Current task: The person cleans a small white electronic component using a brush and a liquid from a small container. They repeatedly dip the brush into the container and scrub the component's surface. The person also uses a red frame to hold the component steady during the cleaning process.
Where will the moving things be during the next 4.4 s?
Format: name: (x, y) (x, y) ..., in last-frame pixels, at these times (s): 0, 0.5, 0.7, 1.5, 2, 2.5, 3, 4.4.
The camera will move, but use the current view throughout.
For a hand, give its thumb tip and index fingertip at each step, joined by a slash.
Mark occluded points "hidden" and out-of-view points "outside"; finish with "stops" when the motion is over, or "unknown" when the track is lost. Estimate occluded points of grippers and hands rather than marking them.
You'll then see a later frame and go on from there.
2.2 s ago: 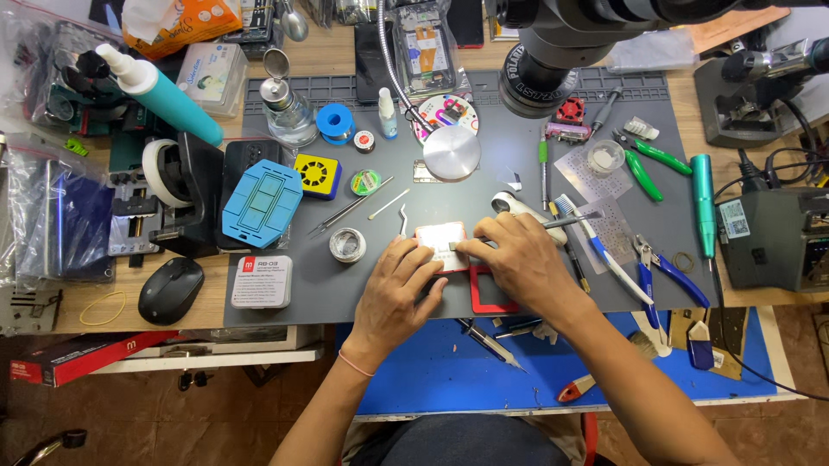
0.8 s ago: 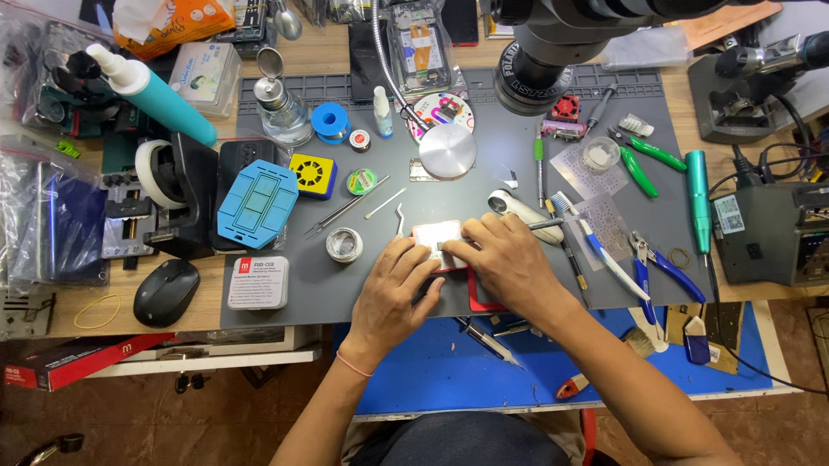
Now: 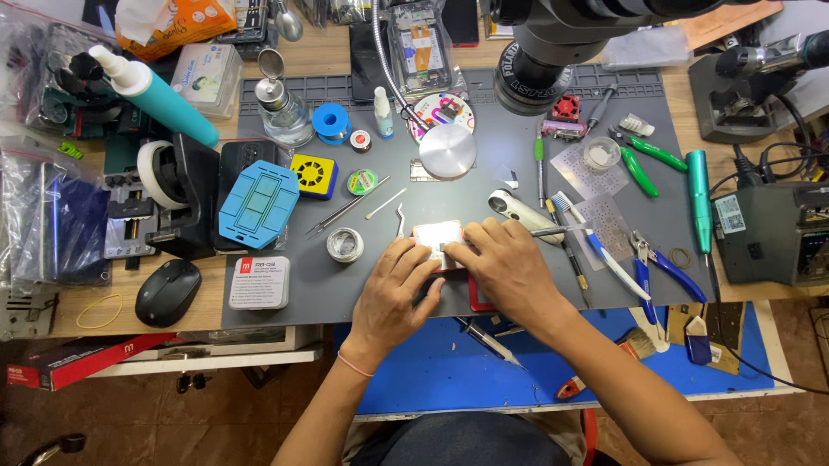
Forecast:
double-ended metal spatula: (538, 233) (540, 247) (540, 257) (538, 269) (539, 244) (537, 238) (531, 230) (495, 250)
left hand: (443, 280)/(439, 263) (444, 279)/(439, 263) (444, 280)/(439, 262) (442, 279)/(438, 262) (442, 279)/(438, 263) (442, 279)/(439, 262) (442, 278)/(438, 262) (393, 244)/(394, 214)
right hand: (467, 252)/(455, 250) (469, 258)/(458, 257) (469, 257)/(459, 259) (465, 264)/(457, 263) (472, 253)/(459, 253) (470, 249)/(460, 251) (463, 246)/(453, 251) (495, 262)/(487, 244)

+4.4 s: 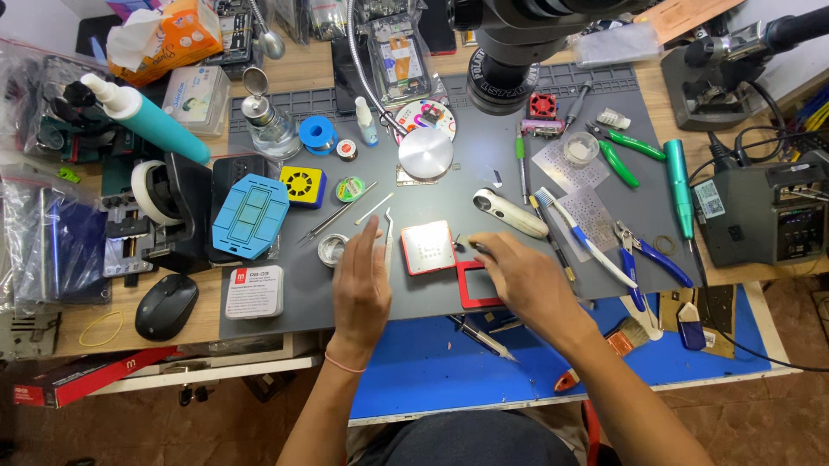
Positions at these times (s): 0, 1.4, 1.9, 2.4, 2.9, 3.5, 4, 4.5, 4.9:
double-ended metal spatula: (479, 247) (539, 294) (538, 288) (541, 286) (532, 278) (531, 287) (549, 276) (571, 230) (571, 238)
left hand: (380, 247)/(377, 217) (433, 272)/(427, 255) (433, 273)/(426, 255) (428, 274)/(426, 258) (424, 274)/(422, 267) (420, 273)/(422, 266) (422, 275)/(423, 260) (448, 277)/(441, 277) (447, 276)/(451, 254)
right hand: (480, 260)/(471, 242) (461, 270)/(445, 262) (460, 268)/(447, 260) (465, 269)/(445, 255) (457, 263)/(436, 254) (455, 271)/(441, 265) (478, 251)/(456, 231) (566, 238)/(572, 205) (563, 241)/(564, 215)

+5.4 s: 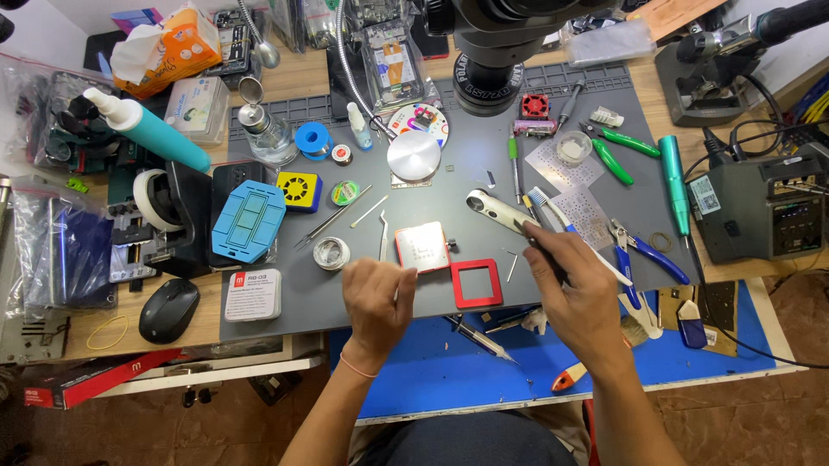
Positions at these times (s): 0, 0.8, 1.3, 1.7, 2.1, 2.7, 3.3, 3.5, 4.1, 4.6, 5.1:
double-ended metal spatula: (543, 251) (538, 236) (513, 221) (514, 221) (501, 223) (585, 229) (552, 233) (542, 232) (549, 230) (567, 229) (477, 246)
left hand: (416, 269)/(408, 288) (399, 267)/(387, 238) (419, 266)/(417, 251) (416, 270)/(413, 262) (417, 271)/(411, 265) (441, 280)/(428, 249) (411, 267)/(402, 299) (450, 272)/(419, 232) (439, 268)/(406, 228) (448, 282)/(438, 249) (346, 272)/(299, 243)
right hand: (529, 250)/(525, 226) (468, 245)/(452, 245) (447, 245)/(441, 249) (452, 246)/(446, 253) (433, 243)/(427, 248) (632, 209)/(620, 199) (601, 212)/(581, 214) (592, 208)/(571, 217) (595, 212)/(575, 219) (614, 217)/(596, 213) (473, 244)/(454, 229)

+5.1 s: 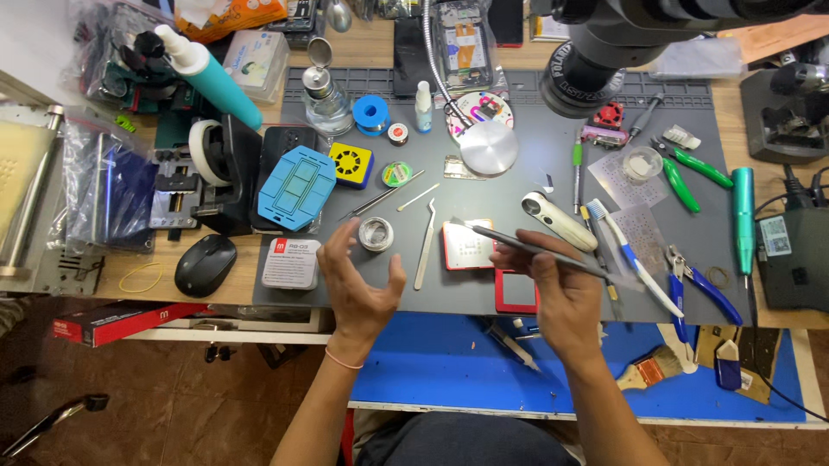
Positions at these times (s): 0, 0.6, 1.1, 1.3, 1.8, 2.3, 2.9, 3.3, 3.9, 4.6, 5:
double-ended metal spatula: (544, 254) (435, 270) (438, 278) (436, 275) (444, 271) (496, 244) (568, 272) (541, 307) (513, 300) stops
left hand: (394, 257)/(354, 220) (385, 254)/(372, 221) (385, 252)/(376, 221) (385, 252)/(376, 221) (385, 254)/(378, 223) (390, 249)/(369, 220) (463, 277)/(444, 212) (476, 266)/(453, 219) (473, 269)/(458, 242) stops
right hand: (542, 251)/(520, 232) (395, 255)/(389, 243) (397, 259)/(391, 253) (395, 257)/(390, 249) (400, 254)/(399, 246) (472, 234)/(460, 235) (559, 257)/(538, 242) (524, 283)/(517, 261) (497, 282)/(494, 265) stops

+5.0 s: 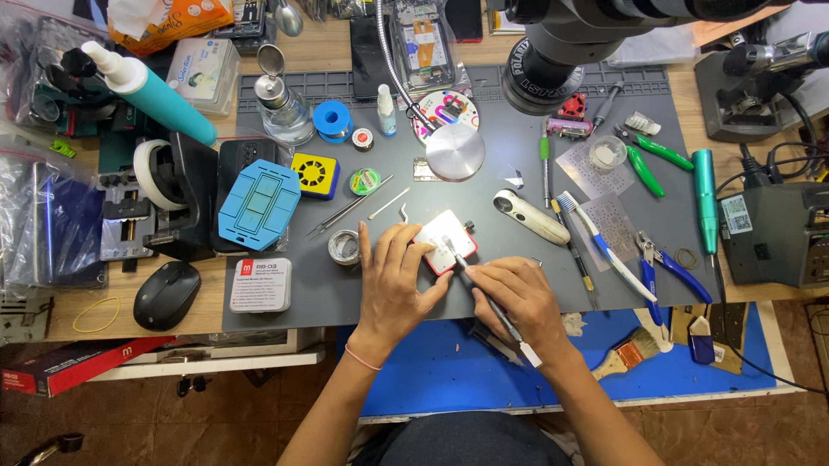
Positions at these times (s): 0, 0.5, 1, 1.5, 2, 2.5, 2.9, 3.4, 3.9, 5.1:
double-ended metal spatula: (492, 303) (493, 292) (494, 288) (506, 291) (498, 291) (504, 292) (499, 293) (507, 297) (502, 287) (496, 279)
right hand: (474, 286)/(468, 275) (471, 272)/(465, 267) (469, 271)/(465, 268) (477, 271)/(470, 269) (473, 272)/(467, 272) (477, 270)/(472, 272) (476, 273)/(469, 269) (481, 275)/(478, 275) (473, 264)/(468, 265) (470, 261)/(464, 263)

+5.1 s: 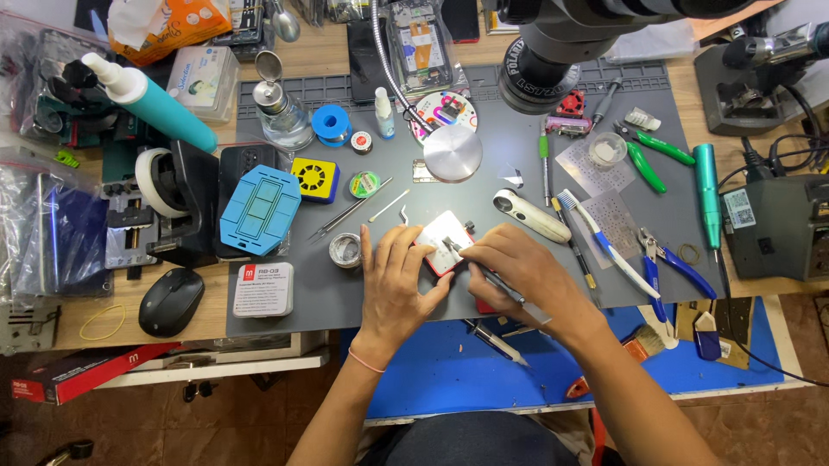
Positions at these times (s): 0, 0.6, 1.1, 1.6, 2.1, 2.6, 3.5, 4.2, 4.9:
double-ended metal spatula: (496, 280) (500, 286) (490, 304) (494, 291) (495, 289) (493, 302) (501, 287) (501, 289) (496, 306)
right hand: (470, 261)/(464, 264) (473, 267)/(466, 268) (470, 284)/(464, 277) (470, 272)/(461, 269) (470, 269)/(462, 270) (472, 282)/(464, 275) (476, 267)/(469, 266) (476, 268)/(467, 271) (475, 285)/(468, 279)

